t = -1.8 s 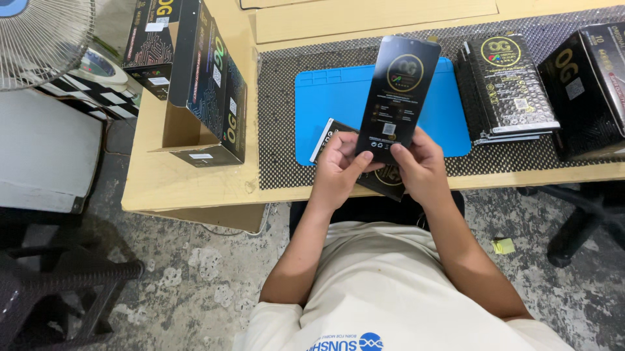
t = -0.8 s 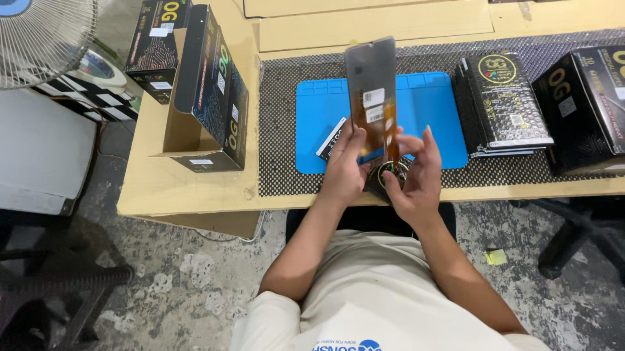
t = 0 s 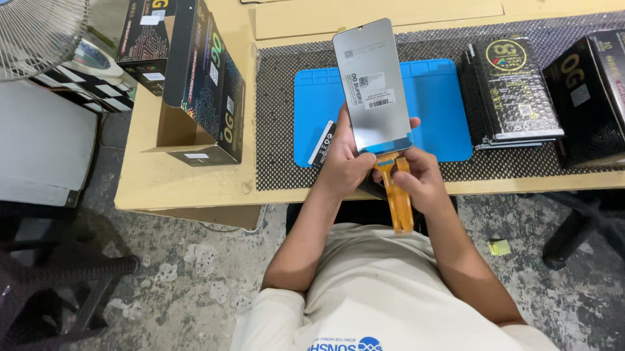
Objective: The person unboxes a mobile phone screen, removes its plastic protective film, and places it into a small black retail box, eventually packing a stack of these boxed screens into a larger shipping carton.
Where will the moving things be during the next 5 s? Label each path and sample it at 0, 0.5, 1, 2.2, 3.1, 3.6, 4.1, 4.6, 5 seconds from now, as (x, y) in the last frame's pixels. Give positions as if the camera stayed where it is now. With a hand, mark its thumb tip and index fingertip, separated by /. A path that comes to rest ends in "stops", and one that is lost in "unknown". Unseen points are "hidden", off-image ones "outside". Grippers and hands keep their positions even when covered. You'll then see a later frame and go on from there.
phone screen with orange flex cable: (372, 88) (378, 94) (380, 95) (368, 90) (326, 88) (323, 89) (348, 104) stops
left hand: (374, 164)/(365, 86) (379, 164)/(371, 87) (377, 161)/(371, 91) (363, 156)/(355, 85) (336, 138)/(310, 82) (332, 133)/(309, 83) (354, 158)/(339, 104) stops
right hand: (382, 183)/(380, 166) (381, 167)/(377, 169) (384, 159)/(391, 182) (373, 164)/(376, 175) (367, 190)/(390, 123) (380, 223)/(374, 202) (371, 184)/(376, 163) (366, 187)/(370, 169) (369, 190)/(369, 169)

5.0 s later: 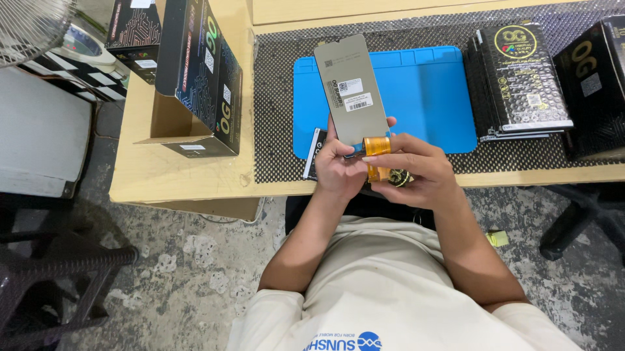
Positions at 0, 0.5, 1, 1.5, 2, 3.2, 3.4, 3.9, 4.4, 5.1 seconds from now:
phone screen with orange flex cable: (352, 95) (363, 96) (389, 103) (374, 99) (394, 97) (404, 132) (407, 140) (416, 151) (420, 158) (393, 105)
left hand: (354, 152)/(344, 93) (350, 144)/(348, 104) (387, 169)/(374, 110) (383, 152)/(368, 101) (392, 147)/(385, 97) (399, 183)/(398, 114) (401, 188)/(400, 115) (404, 193)/(407, 124) (411, 194)/(409, 127) (388, 155)/(370, 94)
right hand: (372, 184)/(372, 162) (381, 165)/(380, 142) (396, 102)/(397, 90) (372, 170)/(410, 100) (392, 163)/(419, 115) (412, 165)/(419, 146) (416, 168)/(422, 148) (443, 156)/(450, 144) (453, 181)/(430, 100) (394, 134)/(414, 78)

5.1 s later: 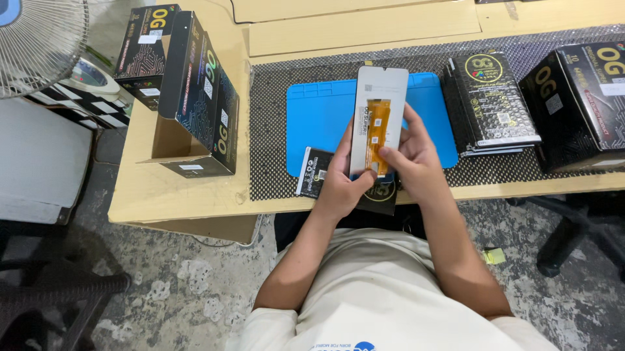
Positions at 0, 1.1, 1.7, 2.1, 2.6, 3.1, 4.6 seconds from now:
phone screen with orange flex cable: (378, 124) (391, 130) (392, 142) (389, 166) (387, 168) (397, 159) (385, 134)
left hand: (375, 170)/(356, 115) (412, 192)/(414, 171) (419, 204)/(420, 200) (405, 192)/(404, 188) (385, 161)/(388, 156) (400, 163)/(389, 141) (353, 144)/(359, 144)
right hand: (380, 151)/(395, 100) (397, 148)/(377, 111) (401, 164)/(377, 114) (398, 180)/(377, 127) (394, 189)/(378, 130) (398, 177)/(388, 121) (388, 158)/(413, 108)

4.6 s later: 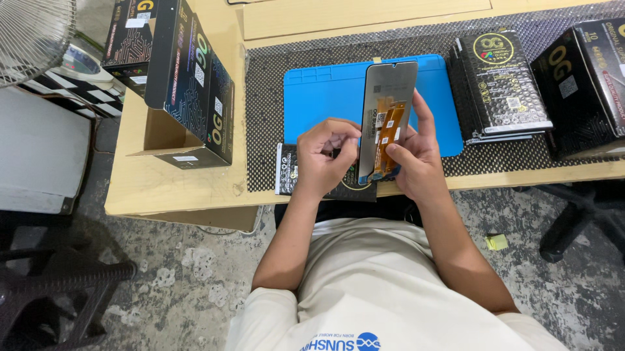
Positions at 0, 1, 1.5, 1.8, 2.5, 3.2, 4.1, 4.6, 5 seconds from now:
phone screen with orange flex cable: (387, 122) (388, 124) (380, 138) (386, 138) (399, 155) (396, 118) (346, 92) (300, 118) (295, 106)
black OG bubble sleeve: (329, 173) (329, 173) (329, 173) (329, 173) (329, 173) (329, 173) (337, 209) (376, 191) (388, 186)
left hand: (353, 134)/(359, 134) (360, 139)/(360, 125) (360, 130)/(354, 121) (375, 156)/(367, 134) (395, 155)/(387, 122) (403, 139)/(399, 98) (351, 105)/(356, 75) (282, 130)/(309, 87) (295, 115)/(300, 88)
right hand: (390, 147)/(417, 93) (391, 147)/(415, 95) (386, 161)/(398, 100) (394, 161)/(402, 106) (401, 182)/(406, 115) (396, 138)/(415, 81) (376, 225)/(381, 225) (437, 168)/(448, 159) (455, 162)/(447, 154)

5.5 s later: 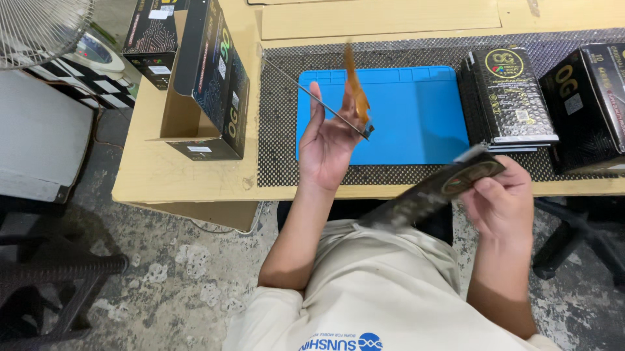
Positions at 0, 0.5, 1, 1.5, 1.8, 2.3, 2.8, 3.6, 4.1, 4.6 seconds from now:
phone screen with orange flex cable: (317, 98) (322, 102) (332, 106) (343, 115) (386, 130) (349, 115) (334, 118) hidden hidden hidden
black OG bubble sleeve: (432, 192) (423, 168) (466, 216) (428, 196) (424, 185) (458, 183) (422, 182) (434, 155) (487, 135) (618, 56)
left hand: (319, 106)/(312, 82) (323, 111)/(320, 86) (329, 112)/(319, 94) (342, 122)/(333, 105) (384, 137)/(381, 113) (343, 127)/(333, 103) (339, 129)/(331, 103) (410, 171)/(388, 109) (429, 193)/(442, 160) (515, 121)/(477, 86)
right hand: (479, 182)/(479, 168) (465, 161)/(467, 152) (458, 171)/(431, 139) (460, 172)/(457, 135) (476, 158)/(461, 118) (424, 204)/(494, 112) (373, 197)/(403, 129) (392, 168)/(449, 103) (437, 172)/(521, 98) (538, 124)/(565, 95)

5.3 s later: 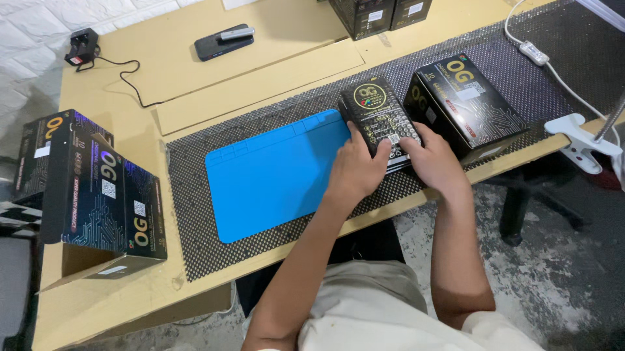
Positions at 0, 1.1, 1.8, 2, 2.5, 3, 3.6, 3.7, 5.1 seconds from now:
black OG bubble sleeve: (381, 121) (290, 193) (289, 195) (290, 198) (284, 206) (287, 206) (289, 208) (289, 208) (296, 203)
stack of black sleeved screens: (379, 131) (277, 163) (276, 166) (277, 167) (269, 171) (270, 169) (270, 170) (270, 170) (282, 171)
left hand: (389, 137)/(350, 123) (283, 222)/(230, 176) (284, 215)/(236, 177) (297, 213)/(235, 176) (297, 216)/(236, 175) (297, 216)/(237, 176) (298, 218)/(236, 176) (297, 219)/(236, 176) (298, 219)/(238, 181)
right hand: (398, 139)/(399, 123) (302, 211)/(287, 168) (292, 205)/(286, 173) (295, 205)/(290, 172) (301, 224)/(303, 169) (311, 221)/(310, 171) (320, 226)/(315, 177) (320, 229)/(314, 178) (305, 230)/(284, 183)

